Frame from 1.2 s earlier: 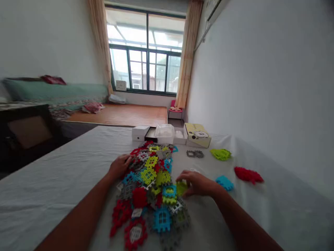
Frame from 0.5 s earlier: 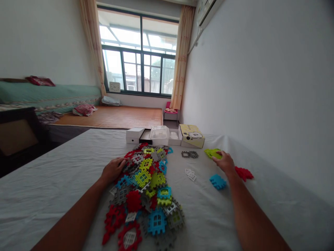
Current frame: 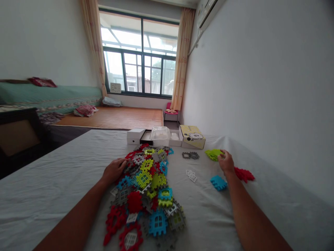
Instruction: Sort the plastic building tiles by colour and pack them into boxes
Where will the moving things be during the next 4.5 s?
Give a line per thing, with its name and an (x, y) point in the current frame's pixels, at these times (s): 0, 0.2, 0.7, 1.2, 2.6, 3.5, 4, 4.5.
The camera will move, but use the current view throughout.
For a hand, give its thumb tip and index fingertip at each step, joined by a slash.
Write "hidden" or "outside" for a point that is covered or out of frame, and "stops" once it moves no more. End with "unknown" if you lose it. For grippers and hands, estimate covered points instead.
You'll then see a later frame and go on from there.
lime green open frame tile: (160, 181) (160, 181) (160, 183) (177, 170) (214, 154) (214, 154) hidden hidden
grey tile: hidden hidden hidden hidden (171, 177) (190, 155) stops
blue open frame tile: (163, 167) (163, 167) (163, 167) (163, 167) (163, 167) (163, 167) (165, 173) (195, 164)
right hand: (219, 155)/(219, 149) (196, 162)/(193, 159) (167, 188)/(165, 182) (182, 175)/(182, 172) (173, 184)/(171, 175) (209, 163)/(205, 160) (174, 175)/(171, 170) (196, 168)/(197, 168)

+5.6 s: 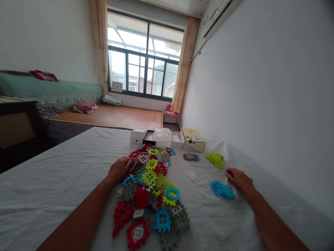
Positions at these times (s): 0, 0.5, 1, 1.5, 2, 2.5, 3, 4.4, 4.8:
blue round-hole tile: (173, 193) (173, 193) (169, 188) (214, 170) (224, 173) (217, 177) stops
right hand: (228, 174)/(227, 171) (194, 178)/(190, 173) (176, 189)/(169, 187) (213, 165)/(211, 167) (225, 170)/(225, 174) (221, 171)/(218, 172) (215, 187)/(214, 183) (178, 196)/(172, 184) (177, 205)/(170, 191)

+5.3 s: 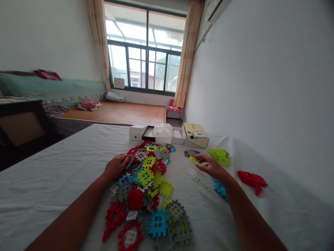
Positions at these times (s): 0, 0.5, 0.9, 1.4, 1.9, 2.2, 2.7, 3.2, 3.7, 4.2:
lime green window tile: (194, 160) (222, 158) (228, 158) (223, 164) (224, 162) (222, 160) (223, 162) hidden hidden hidden
solid lime green tile: (166, 188) (166, 188) (166, 188) (166, 188) (166, 188) (166, 188) (166, 188) (220, 160) (223, 161) (223, 162)
right hand: (197, 167)/(195, 161) (221, 161)/(226, 160) (225, 159)/(233, 158) (223, 168)/(225, 165) (226, 166)/(225, 162) (223, 161)/(220, 157) (169, 202)/(165, 183) (215, 162)/(216, 161) (221, 162)/(224, 162) (185, 168)/(183, 163)

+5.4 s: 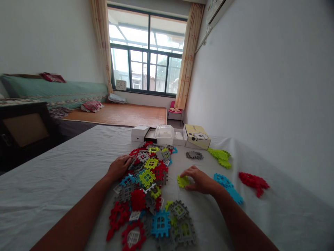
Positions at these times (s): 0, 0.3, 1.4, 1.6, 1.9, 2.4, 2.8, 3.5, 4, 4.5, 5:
lime green tile: (183, 181) (217, 159) (224, 163) stops
grey window tile: hidden hidden hidden (160, 184) (165, 183) (188, 172) (204, 158) (197, 162) (195, 162) stops
right hand: (186, 190)/(180, 178) (213, 162)/(215, 160) (185, 170)/(183, 167) (166, 186)/(161, 175) (169, 182)/(167, 179) (189, 165)/(189, 166) (208, 155)/(209, 154) (197, 167)/(194, 162) (187, 162)/(186, 160) (152, 199)/(147, 186) (156, 188)/(155, 187)

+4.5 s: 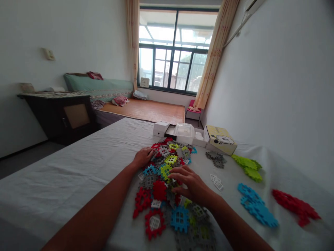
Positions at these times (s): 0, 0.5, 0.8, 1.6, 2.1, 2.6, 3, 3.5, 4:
grey lattice tile: (172, 183) (173, 181) (173, 178) (218, 161) (217, 162) (217, 162) (217, 162) hidden hidden
heap of mixed-colour tiles: (169, 186) (169, 186) (169, 186) (169, 186) (169, 186) (165, 183) (167, 171) (168, 168) (168, 168)
white window insert: (154, 222) (154, 222) (154, 222) (154, 222) (154, 222) (153, 215) stops
grey arched window tile: hidden hidden hidden hidden hidden hidden hidden (198, 159) (216, 157)
left hand: (154, 151)/(156, 153) (154, 152)/(156, 153) (154, 152)/(156, 153) (154, 152)/(156, 153) (157, 151)/(159, 150) (156, 151)/(159, 152) (151, 145)/(156, 147) stops
right hand: (174, 191)/(169, 178) (178, 183)/(176, 181) (180, 180)/(175, 176) (221, 162)/(220, 161) (205, 218)/(191, 192) (169, 246)/(152, 231) (166, 169)/(162, 164) (207, 166)/(204, 158) (197, 179)/(197, 177)

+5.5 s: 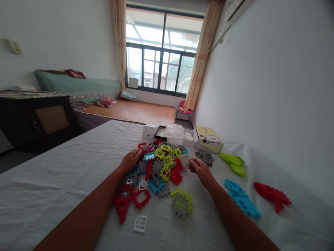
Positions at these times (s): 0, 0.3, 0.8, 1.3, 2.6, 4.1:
solid grey tile: (185, 163) (192, 157) (201, 161) (182, 162) hidden hidden
grey four-pane tile: hidden hidden hidden (174, 169) (177, 162) (171, 180)
left hand: (143, 152)/(145, 151) (143, 152)/(144, 151) (143, 152)/(145, 151) (164, 162)/(168, 157) (162, 164)/(166, 161) (164, 169)/(168, 165)
right hand: (189, 162)/(188, 163) (198, 157)/(198, 156) (204, 161)/(203, 158) (187, 162)/(185, 158) (184, 163)/(182, 158) (178, 179)/(176, 179)

